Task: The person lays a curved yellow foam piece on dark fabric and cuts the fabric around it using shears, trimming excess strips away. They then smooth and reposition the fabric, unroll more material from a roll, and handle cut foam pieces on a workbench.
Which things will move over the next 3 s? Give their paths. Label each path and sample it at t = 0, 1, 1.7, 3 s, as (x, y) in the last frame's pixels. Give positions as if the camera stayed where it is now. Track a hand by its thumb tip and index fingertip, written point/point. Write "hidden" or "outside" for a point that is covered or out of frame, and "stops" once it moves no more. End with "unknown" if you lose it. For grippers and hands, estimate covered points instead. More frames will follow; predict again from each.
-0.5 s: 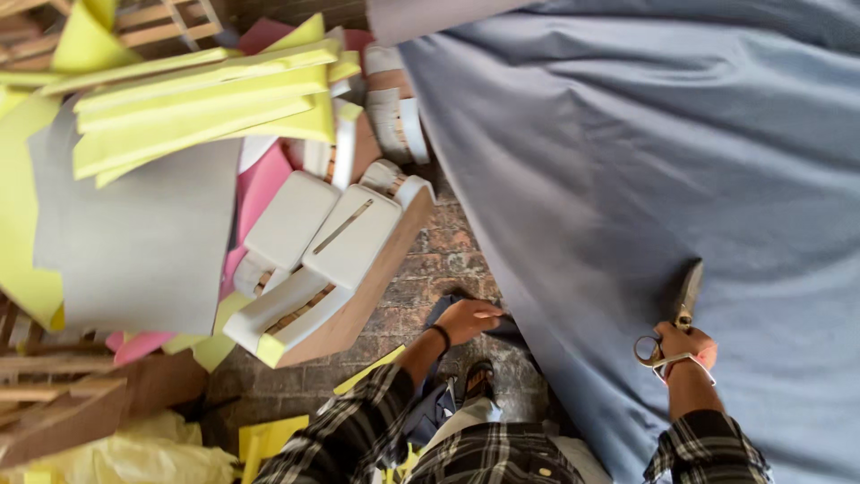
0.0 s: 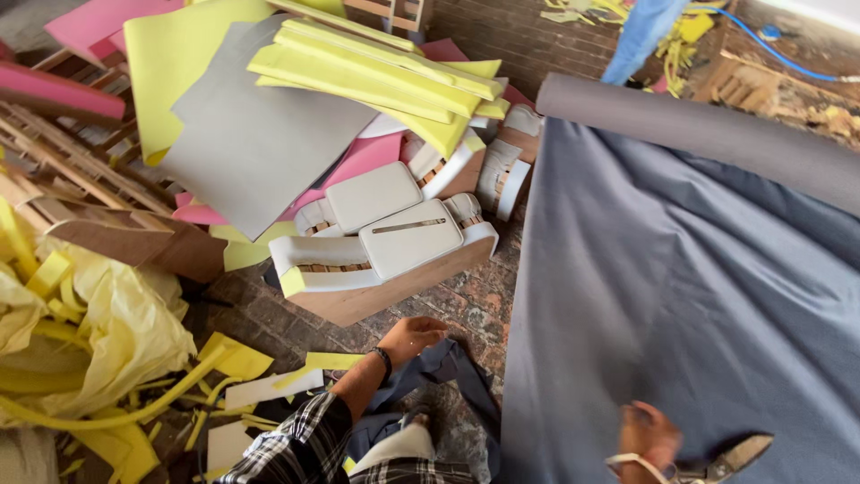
long yellow foam strip: (387, 62) (387, 62) (387, 62) (366, 77)
left hand: (440, 335)/(444, 327) (398, 172)/(403, 174) (427, 129)/(424, 134) (427, 125)/(423, 134)
right hand: (627, 401)/(645, 399) (484, 220)/(486, 221) (480, 118)/(485, 119) (439, 115)/(438, 122)

